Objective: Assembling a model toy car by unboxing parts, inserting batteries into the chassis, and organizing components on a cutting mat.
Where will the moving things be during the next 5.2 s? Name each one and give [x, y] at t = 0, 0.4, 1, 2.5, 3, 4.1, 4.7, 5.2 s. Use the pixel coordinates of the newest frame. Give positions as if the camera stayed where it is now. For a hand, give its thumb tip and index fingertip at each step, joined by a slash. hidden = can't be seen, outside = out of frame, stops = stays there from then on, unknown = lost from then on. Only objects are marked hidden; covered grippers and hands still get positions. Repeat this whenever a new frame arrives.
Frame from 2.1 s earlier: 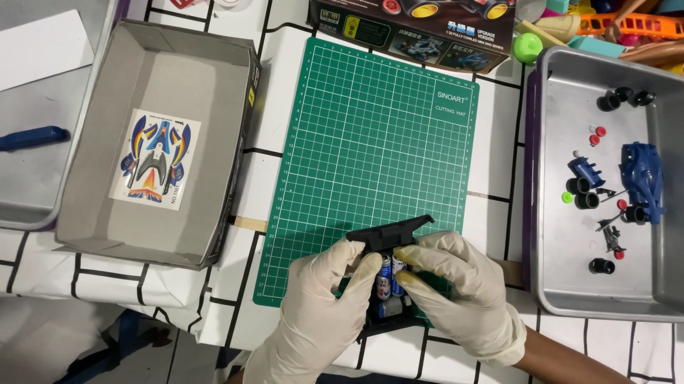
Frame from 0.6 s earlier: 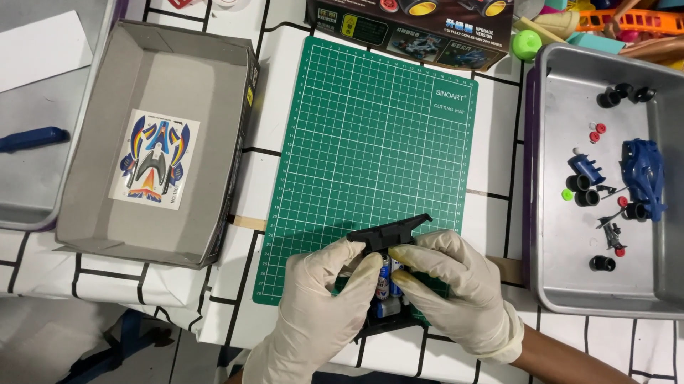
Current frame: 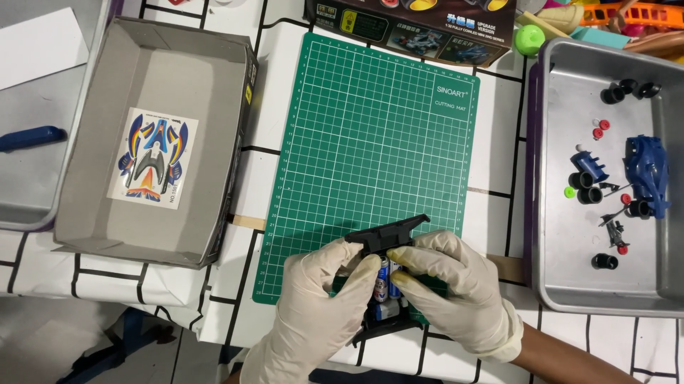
black toy car chassis: [387, 275] [385, 275] [387, 275] [392, 269] [394, 271] [394, 269] [402, 267] [382, 280]
blue AA battery: [381, 284] [381, 282] [383, 278] [389, 294] [377, 280] outside outside hidden
blue AA battery: [393, 281] [393, 279] [393, 276] [397, 287] [391, 269] [7, 187] stops
left hand: [377, 260]/[378, 267] [376, 256]/[379, 271] [375, 251]/[377, 256] [392, 271]/[384, 263] [383, 285]/[380, 251] [232, 232]/[193, 194] [384, 264]/[383, 243] [359, 263]/[356, 266]
right hand: [393, 274]/[399, 255] [393, 273]/[397, 251] [392, 270]/[398, 242] [404, 275]/[408, 263] [424, 275]/[412, 262] [429, 237]/[421, 228] [424, 258]/[436, 249] [440, 263]/[439, 236]

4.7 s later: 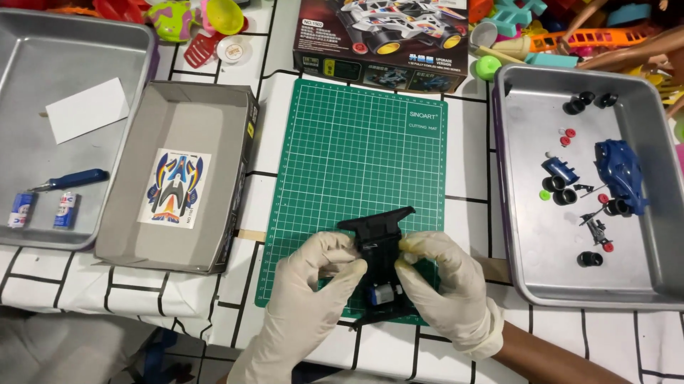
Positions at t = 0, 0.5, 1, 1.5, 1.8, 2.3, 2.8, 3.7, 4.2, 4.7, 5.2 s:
black toy car chassis: [381, 267] [370, 285] [352, 273] [341, 274] [337, 272] [354, 274] [359, 275] [370, 277] [395, 306] stops
left hand: [364, 264]/[364, 247] [348, 270]/[346, 273] [312, 260]/[324, 268] [302, 260]/[316, 269] [299, 258]/[309, 267] [318, 265]/[318, 255] [335, 273]/[324, 252] [351, 272]/[352, 267] [378, 298]/[370, 301] [382, 294]/[379, 292] [382, 293]/[364, 309]
right hand: [401, 259]/[407, 248] [412, 260]/[405, 234] [593, 196]/[589, 177] [627, 210]/[616, 206] [625, 227]/[610, 218] [628, 220]/[610, 209] [619, 217]/[606, 203] [630, 219]/[628, 195] [475, 251]/[474, 238] [409, 271]/[402, 264] [412, 268]/[405, 265]

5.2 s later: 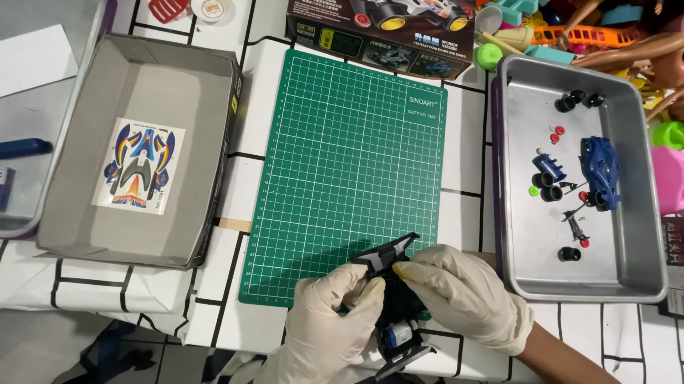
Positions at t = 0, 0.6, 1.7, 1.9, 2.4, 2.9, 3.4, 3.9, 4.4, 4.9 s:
black toy car chassis: [392, 304] [393, 301] [364, 283] [365, 280] [358, 281] [363, 280] [376, 282] [378, 284] [389, 285] [387, 287]
metal tray of car parts: [579, 177] [579, 177] [604, 187] [605, 184] [584, 196] [542, 208] stops
blue toy car body shell: [600, 171] [600, 171] [600, 171] [600, 171] [600, 171] [600, 171] [564, 177] [488, 162] stops
small black plastic clip: hidden hidden hidden hidden hidden hidden hidden [569, 201] [584, 186] [471, 234]
left hand: [380, 286]/[362, 303] [377, 286]/[368, 299] [338, 288]/[328, 261] [332, 283]/[332, 260] [329, 265]/[335, 281] [335, 274]/[340, 251] [355, 276]/[337, 250] [356, 280]/[336, 255] [369, 287]/[355, 255] [368, 281]/[363, 259]
right hand: [412, 261]/[410, 260] [415, 272]/[421, 222] [576, 194]/[575, 180] [677, 168]/[672, 162] [479, 259]/[499, 274] [578, 185]/[588, 184] [558, 190]/[584, 164] [577, 197]/[579, 178] [569, 199]/[571, 176] [478, 255]/[475, 221]

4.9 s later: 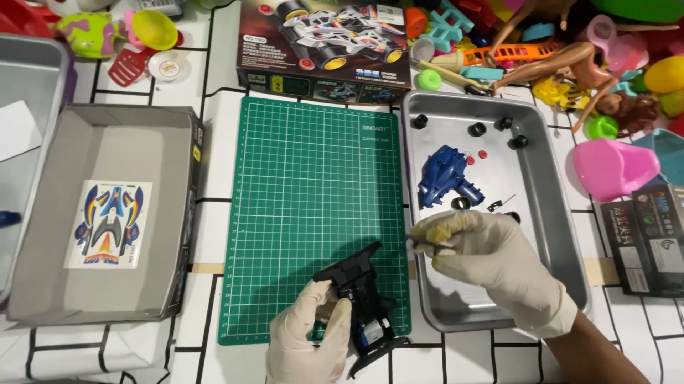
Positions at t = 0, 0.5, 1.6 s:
black toy car chassis: [361, 306] [358, 309] [349, 315]
small black plastic clip: [427, 244] [369, 272] [354, 289]
right hand: [436, 263]/[429, 232] [385, 278]/[378, 274] [368, 300]/[364, 279]

